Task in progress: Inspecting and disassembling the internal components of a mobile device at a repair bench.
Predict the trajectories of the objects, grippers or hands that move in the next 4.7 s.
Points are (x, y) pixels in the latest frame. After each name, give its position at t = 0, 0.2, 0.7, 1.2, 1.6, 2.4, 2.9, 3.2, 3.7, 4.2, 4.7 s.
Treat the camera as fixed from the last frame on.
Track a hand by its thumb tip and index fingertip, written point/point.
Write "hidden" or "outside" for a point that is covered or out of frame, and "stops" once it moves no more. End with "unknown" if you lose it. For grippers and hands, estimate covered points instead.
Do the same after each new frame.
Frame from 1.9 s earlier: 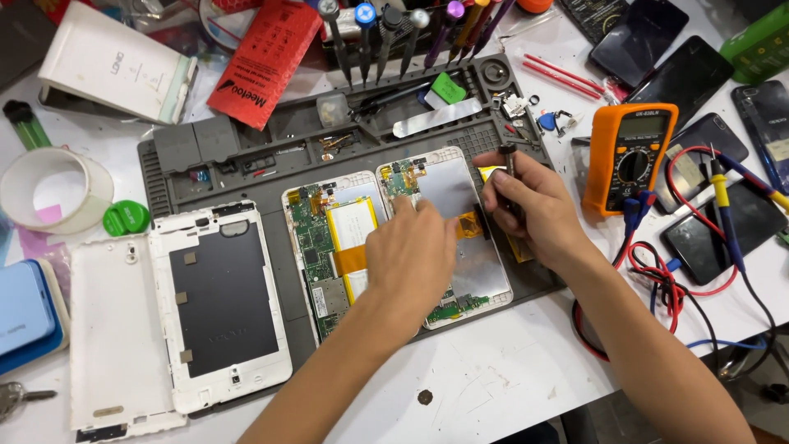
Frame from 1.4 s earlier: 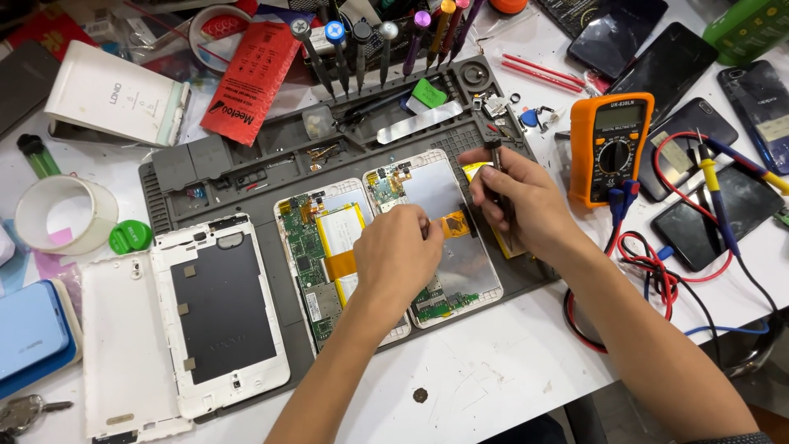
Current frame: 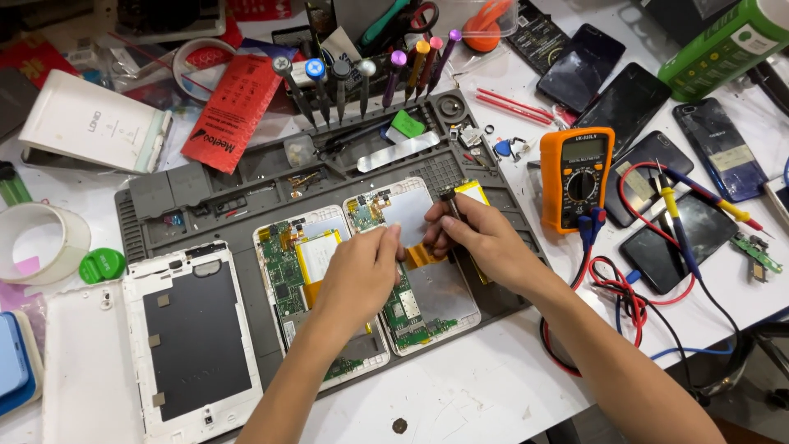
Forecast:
dark precision screwdriver: (454, 217) (454, 212) (459, 214) (461, 207) (455, 211) (452, 212) (450, 215) (451, 214) (451, 207) (455, 204) (466, 206)
left hand: (393, 230)/(407, 262) (398, 263)/(405, 263) (422, 263)/(408, 267) (407, 245)/(408, 259) (420, 249)/(431, 240) (397, 244)/(413, 250) (411, 247)/(419, 250) (416, 246)/(418, 248) (425, 239)/(420, 247) (422, 232)/(419, 241) (424, 249)/(425, 247)
right hand: (446, 218)/(429, 220) (447, 218)/(429, 220) (447, 213)/(430, 216) (450, 212)/(433, 213) (443, 212)/(430, 214) (439, 212)/(427, 214) (438, 217)/(435, 225) (440, 215)/(430, 220) (446, 203)/(427, 211) (447, 201)/(430, 209) (450, 197)/(435, 202)

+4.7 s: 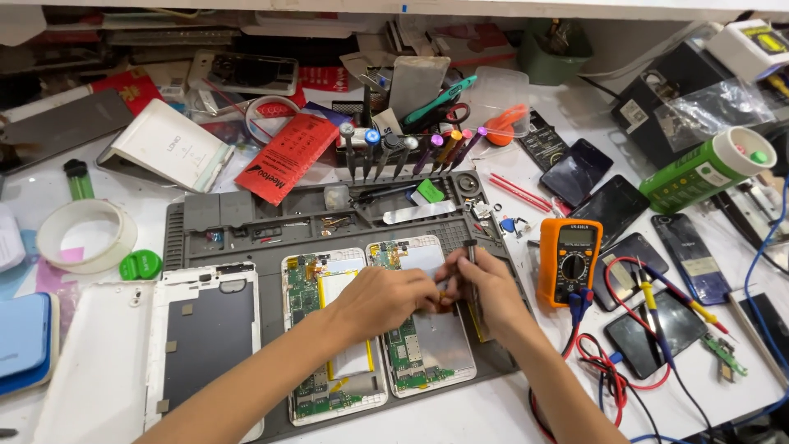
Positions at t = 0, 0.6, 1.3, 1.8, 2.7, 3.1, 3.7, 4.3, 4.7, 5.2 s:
dark precision screwdriver: (472, 269) (483, 277) (474, 202) (452, 208) (417, 217) (414, 220) (394, 220) (395, 205) (390, 209) (393, 217)
left hand: (433, 300)/(433, 299) (424, 305)/(429, 310) (432, 394)/(430, 386) (430, 394)/(429, 383) (435, 386)/(429, 383) (426, 390)/(430, 382) (430, 401)/(435, 384) (428, 394)/(430, 385) (420, 395)/(435, 377) (421, 389)/(431, 379)
right hand: (459, 259)/(445, 261) (476, 254)/(465, 254) (449, 218)/(487, 179) (506, 203)/(494, 190) (416, 229)/(429, 191) (408, 229)/(423, 198) (402, 212)/(392, 199) (386, 222)/(397, 202) (385, 213)/(396, 195) (398, 208)/(395, 188)

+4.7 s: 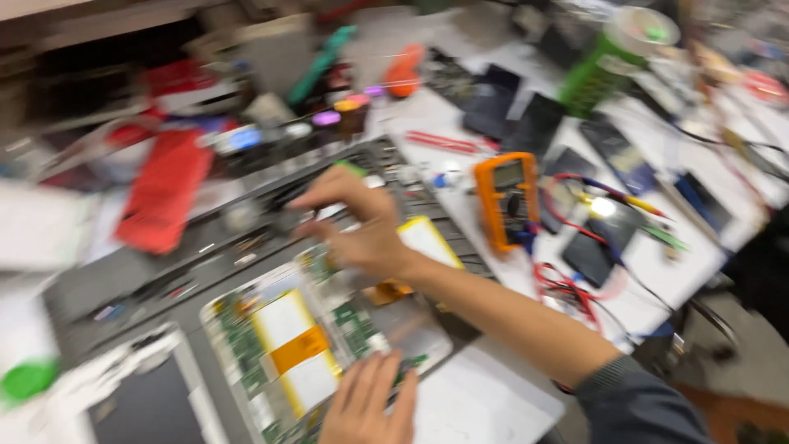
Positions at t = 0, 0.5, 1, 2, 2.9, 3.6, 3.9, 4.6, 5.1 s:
dark precision screwdriver: (300, 222) (309, 228) (312, 232) (313, 217) (356, 198) (392, 169) (389, 171) (385, 176) (384, 181)
white tablet midframe with black panel: (133, 405) (133, 405) (133, 405) (133, 405) (133, 405) (133, 405) (133, 405) (133, 405) outside
left hand: (402, 402)/(414, 373) (402, 394)/(410, 378) (405, 399)/(411, 378) (398, 399)/(399, 377) (325, 260)/(325, 258) (145, 385)/(142, 393) (69, 413)/(67, 420) (147, 408)/(150, 392) (97, 438)/outside
right hand: (297, 228)/(299, 204) (311, 214)/(298, 195) (314, 215)/(302, 203) (317, 233)/(298, 187) (348, 208)/(388, 133) (382, 180)/(408, 120) (382, 181)/(406, 123) (378, 189)/(402, 128) (374, 192)/(397, 132)

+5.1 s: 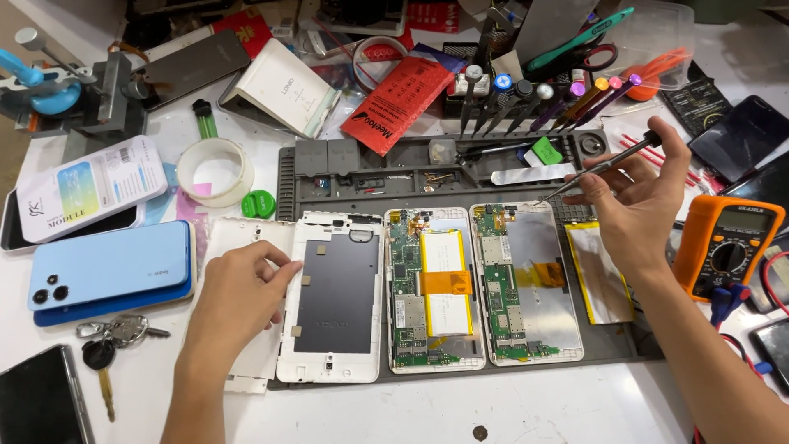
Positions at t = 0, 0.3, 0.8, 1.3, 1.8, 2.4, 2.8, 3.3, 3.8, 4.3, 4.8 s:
dark precision screwdriver: (600, 169) (595, 169) (587, 172) (591, 171) (571, 188) (586, 180) (583, 184) (574, 188) (578, 165) (527, 206) (583, 284)
left hand: (297, 265)/(295, 279) (309, 277)/(299, 292) (312, 262)/(302, 275) (288, 265)/(284, 276) (291, 261)/(281, 258) (211, 236)/(203, 247) (227, 241)/(220, 234) (318, 259)/(321, 247) (328, 261)/(326, 252) (382, 280)/(377, 278) (461, 372)/(459, 345)
right hand: (583, 176)/(645, 126) (581, 177)/(639, 128) (574, 180)/(628, 131) (577, 181)/(638, 131) (553, 197)/(614, 156) (580, 188)/(618, 158) (573, 191)/(609, 165) (556, 199)/(606, 162) (561, 179)/(622, 121) (539, 217)/(540, 175) (568, 303)/(627, 246)

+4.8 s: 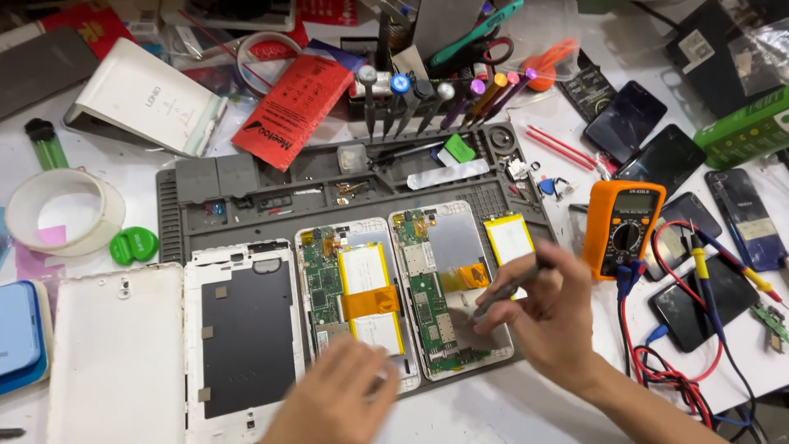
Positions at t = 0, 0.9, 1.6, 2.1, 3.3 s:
dark precision screwdriver: (505, 290) (496, 283) (510, 290) (516, 330) (517, 333)
left hand: (398, 397)/(392, 369) (442, 417)/(436, 403) (441, 416)/(434, 405) (433, 416)/(428, 406) (434, 416)/(431, 404)
right hand: (494, 308)/(541, 249) (483, 299)/(537, 260) (490, 312)/(556, 262) (501, 345)/(547, 308) (503, 340)/(543, 322)

